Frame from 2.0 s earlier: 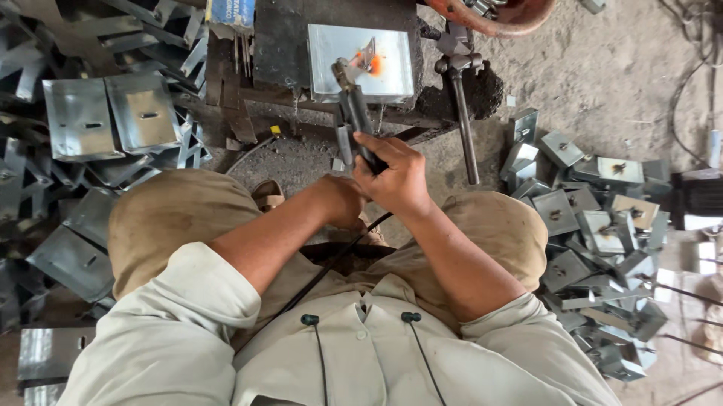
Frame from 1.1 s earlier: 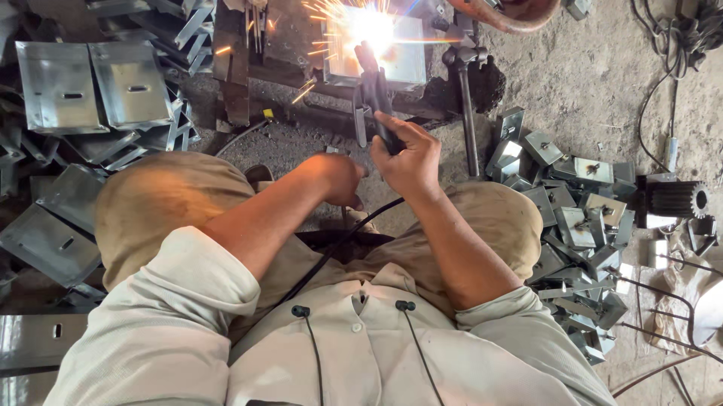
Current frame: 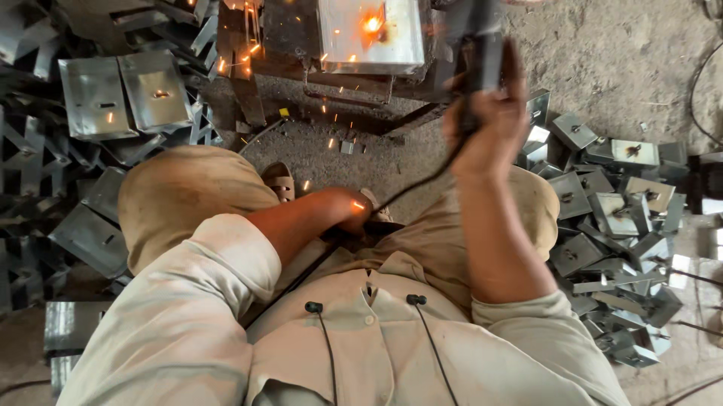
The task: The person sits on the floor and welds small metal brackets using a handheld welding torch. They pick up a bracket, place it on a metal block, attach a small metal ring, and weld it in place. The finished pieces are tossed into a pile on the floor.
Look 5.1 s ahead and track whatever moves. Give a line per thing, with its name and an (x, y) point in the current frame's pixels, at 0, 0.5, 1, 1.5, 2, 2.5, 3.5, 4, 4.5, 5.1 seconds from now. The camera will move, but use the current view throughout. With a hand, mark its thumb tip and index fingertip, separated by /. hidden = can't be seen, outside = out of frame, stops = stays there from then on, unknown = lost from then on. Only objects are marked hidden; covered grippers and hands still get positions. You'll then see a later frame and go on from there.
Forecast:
black welding electrode holder: (480, 56) (577, 205) (477, 219) (475, 214) (490, 216) hidden hidden hidden (531, 253) (531, 253)
slotted metal box bracket: (371, 32) (371, 32) outside (521, 117) hidden hidden hidden hidden hidden hidden
slotted metal box bracket: hidden hidden hidden hidden hidden hidden outside (353, 51) (380, 65) (380, 65)
left hand: (362, 243)/(353, 225) (358, 113)/(351, 56) (296, 80)/outside (479, 117)/(549, 68) (417, 114)/(429, 85) (173, 62)/(151, 34) outside (375, 68)/(359, 74) outside outside
right hand: (482, 98)/(502, 51) (605, 207)/(573, 198) (498, 220)/(476, 228) (503, 218)/(493, 231) (533, 208)/(523, 218) (509, 104)/(505, 115) (412, 121)/(409, 124) (403, 105)/(402, 111) (386, 111)/(393, 107) (406, 115)/(410, 95)

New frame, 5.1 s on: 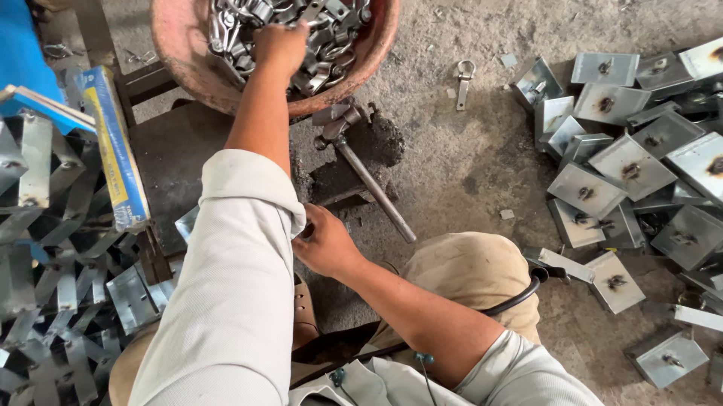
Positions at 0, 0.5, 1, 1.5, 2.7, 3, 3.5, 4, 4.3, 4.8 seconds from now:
black welding electrode holder: (554, 271) (554, 271) hidden hidden hidden hidden hidden hidden hidden (569, 266)
slotted metal box bracket: (190, 223) (190, 223) (190, 223) (221, 247) (237, 247) (188, 214) (197, 198) (195, 187) (208, 186) (207, 192)
metal ring with tab: (303, 19) (254, 99) (211, 206) (238, 207) (244, 216) (231, 204) (223, 181) (193, 183) (202, 181) (201, 184)
ball-peen hammer: (364, 175) (364, 175) (344, 156) (296, 186) (300, 259) (269, 237) (264, 231) (344, 167) (341, 167) (349, 192)
left hand: (305, 23)/(300, 43) (242, 89)/(249, 88) (193, 197)/(194, 194) (217, 194)/(212, 194) (222, 208)/(213, 194) (181, 204)/(171, 203) (174, 187)/(162, 197) (238, 244)/(221, 228) (211, 184)/(198, 178) (200, 183)/(195, 184)
right hand: (289, 241)/(297, 212) (290, 226)/(296, 214) (366, 184)/(374, 160) (338, 217)/(344, 197) (334, 270)/(337, 250) (322, 254)/(324, 221) (306, 248)/(308, 219) (387, 192)/(382, 167) (383, 191)/(387, 169) (532, 227)/(559, 212)

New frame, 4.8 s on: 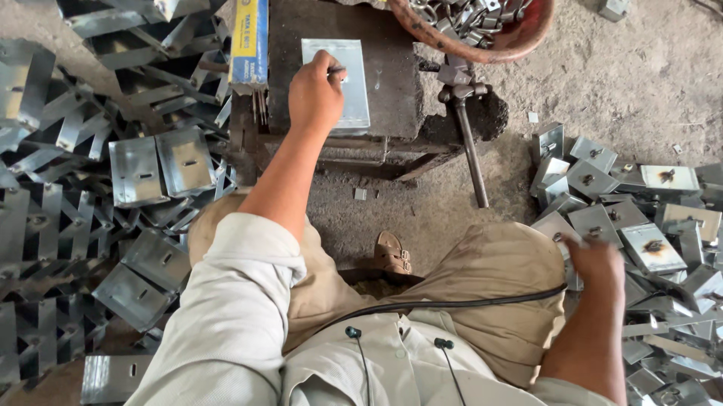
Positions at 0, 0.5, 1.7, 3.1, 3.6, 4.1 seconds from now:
black welding electrode holder: (576, 274) (621, 222) (388, 130) (379, 136) stops
slotted metal box bracket: (338, 85) (335, 85) (341, 106) stops
right hand: (563, 235)/(584, 231) (617, 224)/(616, 218) (372, 160)/(396, 124) (354, 170)/(391, 122) (361, 164)/(395, 120) (353, 165)/(389, 121)

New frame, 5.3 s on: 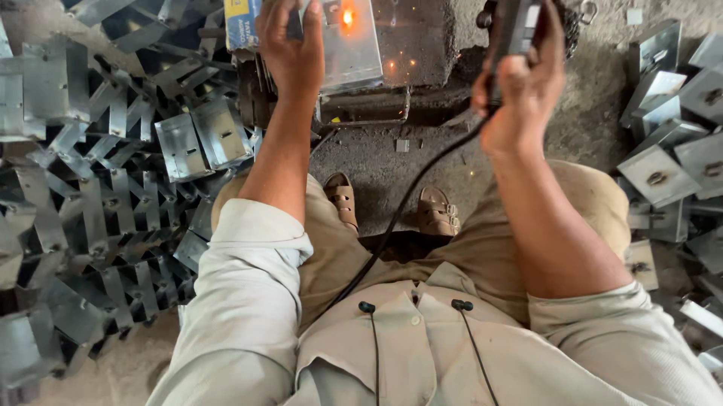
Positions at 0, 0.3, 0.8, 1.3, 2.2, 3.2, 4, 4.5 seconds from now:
black welding electrode holder: (514, 39) (573, 24) (562, 18) (547, 12) (446, 61) (422, 57) (437, 57) (404, 53)
slotted metal box bracket: (345, 43) (340, 22) (334, 16) (349, 25) (399, 29) (381, 32) (375, 31) (351, 24)
metal ring with tab: (331, 15) (335, 4) (317, 2) outside hidden hidden hidden (342, 24)
left hand: (315, 9)/(304, 2) (350, 51)/(282, 22) (358, 60)/(289, 50) (308, 99)/(380, 76) (362, 97)/outside (352, 91)/(310, 2) (353, 87)/outside (237, 6)/outside
right hand: (502, 67)/(537, 8) (595, 35)/(559, 29) (569, 40)/(553, 19) (545, 56)/(537, 14) (436, 97)/(462, 51) (420, 89)/(427, 54) (431, 76)/(449, 37) (421, 91)/(421, 42)

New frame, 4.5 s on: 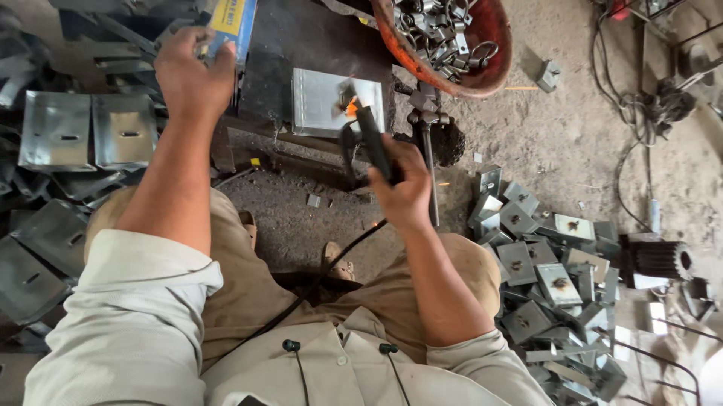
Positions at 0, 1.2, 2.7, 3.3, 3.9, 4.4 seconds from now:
black welding electrode holder: (369, 138) (353, 139) (456, 163) (442, 192) (426, 195) (424, 195)
welding electrode rod: hidden hidden (239, 296) (379, 169) (382, 187) (379, 186)
left hand: (226, 48)/(209, 33) (234, 101)/(217, 91) (214, 132)/(232, 143) (344, 197)/(351, 186) (346, 209)/(363, 193) (344, 205)/(363, 190)
right hand: (374, 169)/(385, 135) (358, 167)/(363, 139) (433, 193)/(448, 149) (421, 202)/(439, 188) (410, 208)/(416, 205) (407, 208)/(416, 202)

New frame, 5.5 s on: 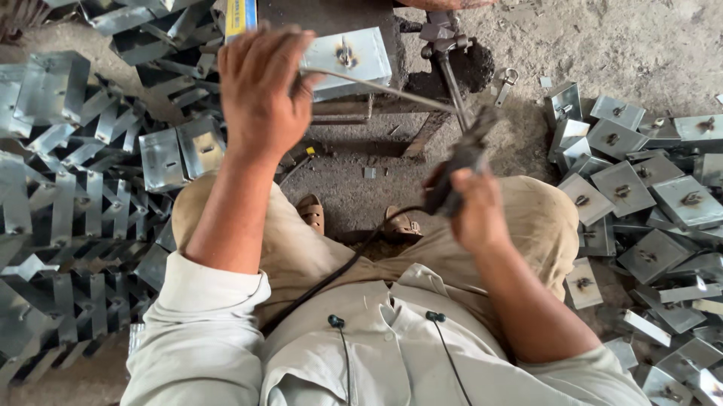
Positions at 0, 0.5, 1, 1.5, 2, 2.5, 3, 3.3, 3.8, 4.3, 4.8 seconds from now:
black welding electrode holder: (461, 167) (605, 236) (534, 239) (541, 227) hidden hidden hidden hidden hidden hidden hidden
slotted metal box bracket: (345, 62) (345, 62) (327, 96) outside hidden hidden hidden hidden hidden hidden hidden
slotted metal box bracket: hidden hidden hidden hidden hidden (195, 285) (195, 285) (195, 285) (193, 282) (74, 259) (369, 107)
metal ring with tab: (345, 54) (345, 54) (342, 124) outside hidden hidden hidden hidden hidden hidden hidden
welding electrode rod: (378, 88) (468, 134) (516, 159) hidden hidden hidden hidden hidden hidden hidden hidden
left hand: (322, 74)/(306, 49) (320, 117)/(294, 31) (328, 154)/(349, 85) (612, 152)/(656, 100) (275, 184)/(268, 138) (252, 272)/(242, 265) (261, 309)/(250, 293) (263, 302)/(248, 293) (246, 292)/(239, 285) (94, 247)/(74, 236) (308, 118)/(302, 105)
right hand: (463, 170)/(457, 151) (620, 226)/(599, 226) (549, 225)/(539, 248) (560, 231)/(548, 247) (593, 149)/(581, 163) (425, 154)/(427, 157) (405, 177)/(405, 176) (409, 175)/(409, 173) (422, 163)/(422, 162) (415, 144)/(415, 145) (429, 137)/(428, 138)

